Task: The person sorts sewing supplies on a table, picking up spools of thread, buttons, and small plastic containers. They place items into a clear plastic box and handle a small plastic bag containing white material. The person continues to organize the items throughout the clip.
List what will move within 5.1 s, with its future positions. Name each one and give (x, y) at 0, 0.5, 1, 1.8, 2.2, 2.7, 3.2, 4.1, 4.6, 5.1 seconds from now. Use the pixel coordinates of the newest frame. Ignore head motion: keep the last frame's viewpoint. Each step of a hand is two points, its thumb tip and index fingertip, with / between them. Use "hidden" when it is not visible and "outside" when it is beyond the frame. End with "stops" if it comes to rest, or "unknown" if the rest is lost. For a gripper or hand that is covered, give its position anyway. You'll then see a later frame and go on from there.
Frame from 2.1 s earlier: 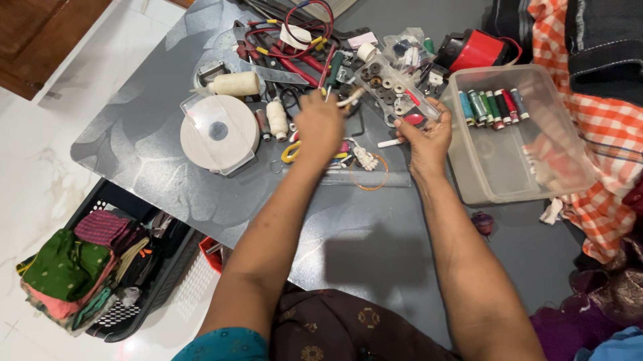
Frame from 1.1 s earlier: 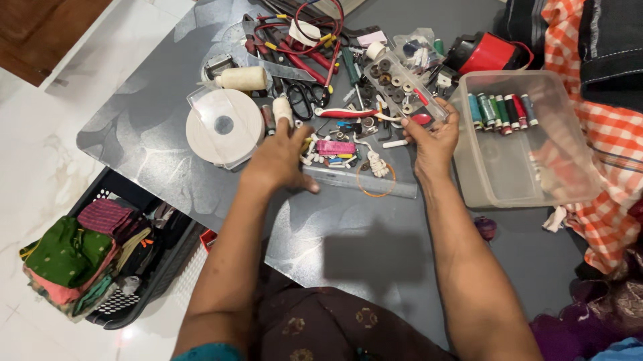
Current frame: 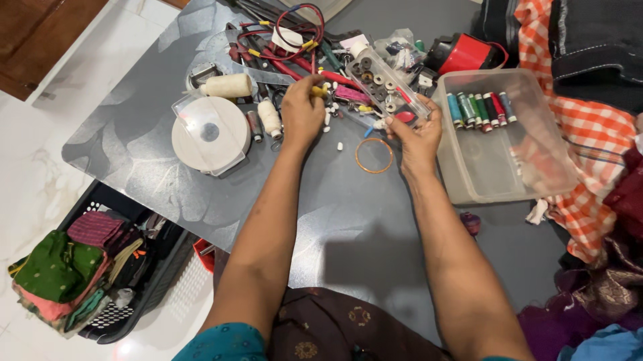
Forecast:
small clear plastic bobbin case: (388, 86) (386, 86) (386, 87) (380, 92) (365, 101) (384, 95) (389, 83) (413, 70) (384, 91) (378, 94)
yellow oval loop: (320, 91) (328, 104) stops
small pink rectangular packet: (351, 94) (351, 94) (351, 94) (351, 94) (351, 94) (351, 94) (339, 98) (327, 101) (316, 117) (308, 129)
small white cord bundle: (381, 125) (378, 137) (331, 128) stops
left hand: (317, 93)/(322, 76) (366, 136)/(382, 116) (330, 105)/(338, 86) (315, 97)/(315, 93) (321, 104)/(324, 98) (324, 111)/(319, 103) (375, 132)/(383, 121) (321, 90)/(316, 82) (324, 98)/(313, 88) (320, 83)/(318, 69)
right hand: (389, 119)/(416, 97) (390, 117)/(417, 97) (389, 117)/(417, 97) (381, 124)/(410, 99) (370, 130)/(396, 103) (382, 122)/(414, 105) (392, 112)/(419, 95) (415, 102)/(449, 78) (391, 116)/(418, 92) (386, 123)/(409, 97)

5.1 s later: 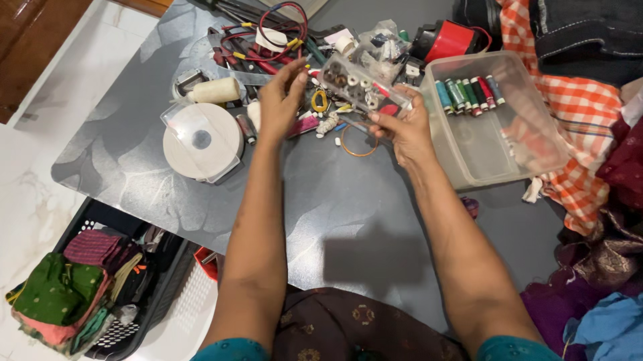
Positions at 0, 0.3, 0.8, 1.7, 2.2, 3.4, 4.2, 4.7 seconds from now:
small clear plastic bobbin case: (365, 88) (359, 99) (369, 84) (341, 117) (346, 114) (338, 111) (340, 113) (339, 118)
clear plastic case lid: (200, 140) (200, 140) (200, 140) (200, 140) (200, 140) (327, 100) (333, 107) (338, 114)
left hand: (306, 81)/(303, 68) (313, 79)/(324, 71) (357, 131)/(369, 124) (276, 95)/(277, 83) (222, 104)/(195, 74) (302, 119)/(278, 98) (310, 129)/(313, 85) (316, 135)/(319, 92)
right hand: (376, 116)/(397, 88) (373, 122)/(390, 92) (385, 109)/(403, 84) (359, 135)/(370, 105) (362, 134)/(375, 103) (366, 135)/(374, 103) (364, 135)/(375, 99) (359, 141)/(366, 102)

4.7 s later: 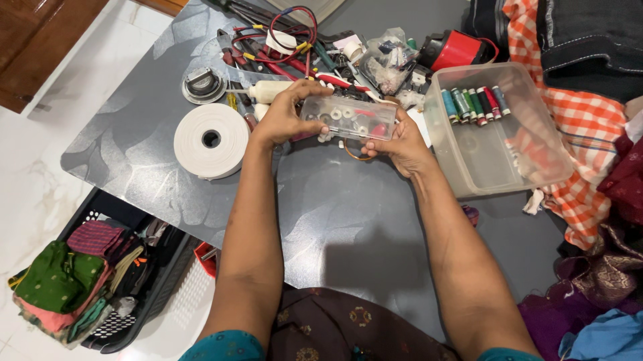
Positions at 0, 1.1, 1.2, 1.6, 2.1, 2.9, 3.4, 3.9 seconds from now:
small clear plastic bobbin case: (350, 119) (353, 118) (353, 117) (357, 112) (359, 113) (363, 109) (362, 109) (360, 117)
clear plastic case lid: (349, 115) (353, 113) (353, 111) (357, 108) (359, 109) (363, 106) (363, 105) (363, 99)
left hand: (326, 135)/(330, 93) (329, 138)/(338, 91) (329, 137)/(336, 87) (339, 133)/(334, 71) (341, 131)/(339, 71) (342, 125)/(335, 70) (343, 119)/(334, 71) (342, 104)/(333, 72)
right hand: (368, 143)/(377, 105) (390, 119)/(382, 100) (393, 118)/(384, 98) (409, 103)/(388, 98) (411, 102)/(387, 101) (424, 100)/(390, 96) (424, 98)/(384, 97) (424, 100)/(378, 101)

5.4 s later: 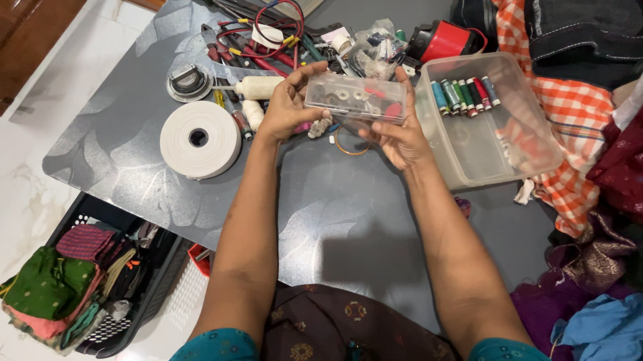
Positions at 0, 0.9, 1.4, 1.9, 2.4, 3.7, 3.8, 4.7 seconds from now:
small clear plastic bobbin case: (356, 101) (351, 127) (344, 125) (365, 115) (368, 119) (364, 120) (364, 120) (368, 114)
clear plastic case lid: (356, 94) (351, 127) (344, 124) (366, 112) (370, 102) (371, 87) (371, 87) (368, 110)
left hand: (328, 117)/(323, 64) (329, 83)/(336, 70) (319, 79)/(328, 78) (387, 125)/(351, 83) (378, 116)/(351, 84) (348, 102)/(352, 87) (349, 102)/(352, 87) (381, 127)/(353, 88)
right hand: (375, 124)/(401, 72) (367, 125)/(351, 106) (369, 113)/(340, 112) (386, 113)/(359, 103) (386, 112)/(361, 105) (388, 109)/(354, 102) (388, 110)/(354, 102) (391, 111)/(368, 112)

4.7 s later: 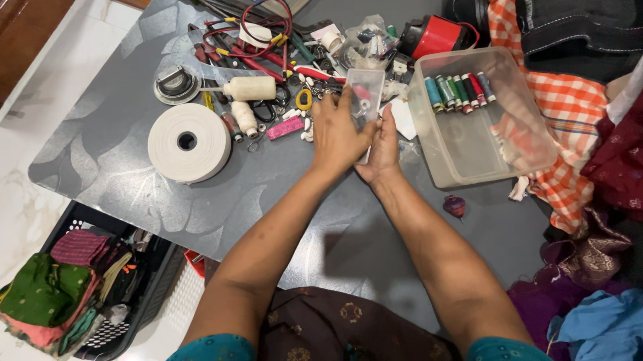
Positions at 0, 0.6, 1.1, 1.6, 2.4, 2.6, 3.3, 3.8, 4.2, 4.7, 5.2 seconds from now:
small clear plastic bobbin case: (363, 112) (343, 131) (328, 113) (346, 112) (353, 96) (361, 93) (362, 100) (479, 110) (474, 128) (468, 128) (468, 126)
clear plastic case lid: (363, 108) (343, 130) (328, 111) (346, 110) (353, 94) (361, 91) (362, 97) (480, 108) (475, 126) (469, 126) (468, 124)
left hand: (376, 125)/(346, 87) (326, 79)/(327, 98) (296, 71)/(304, 81) (317, 79)/(314, 84) (314, 76)/(316, 82) (320, 79)/(322, 87) (324, 94)/(332, 102) (314, 89)/(333, 90) (328, 100)/(344, 97) (343, 101)/(346, 86) (421, 178)/(453, 159)
right hand: (385, 109)/(363, 110) (346, 120)/(330, 123) (335, 133)/(341, 121) (390, 98)/(381, 109) (375, 104)/(371, 110) (378, 102)/(373, 105) (353, 122)/(348, 98) (483, 128)/(479, 110) (474, 136)/(462, 129) (466, 145)/(454, 125) (465, 150)/(440, 113)

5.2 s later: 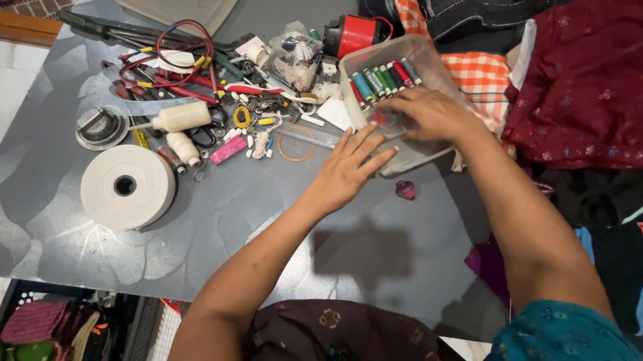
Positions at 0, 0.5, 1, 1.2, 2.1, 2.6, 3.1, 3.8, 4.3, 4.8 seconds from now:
small clear plastic bobbin case: (404, 114) (402, 115) (406, 120) (407, 119) (403, 118) (406, 124) (409, 108) (405, 122) (397, 131) (379, 137)
clear plastic case lid: (404, 112) (402, 113) (406, 118) (407, 117) (403, 116) (405, 122) (409, 106) (405, 120) (398, 129) (379, 135)
large translucent box with thread spools: (408, 104) (407, 104) (409, 106) (408, 104) (408, 102) (407, 103) (407, 104) (408, 103) (404, 114) (396, 121)
left hand: (371, 171)/(396, 149) (369, 167)/(398, 150) (368, 166)/(388, 156) (368, 166)/(388, 156) (364, 164)/(390, 152) (363, 165)/(387, 152) (367, 164)/(388, 152) (353, 158)/(382, 139) (361, 152)/(363, 137) (338, 147)/(344, 119)
right hand: (406, 136)/(377, 106) (407, 136)/(377, 105) (409, 144)/(381, 107) (412, 143)/(385, 104) (392, 133)/(411, 77) (416, 144)/(409, 102) (417, 131)/(401, 92) (415, 135)/(400, 98) (418, 142)/(417, 129) (388, 163)/(356, 129)

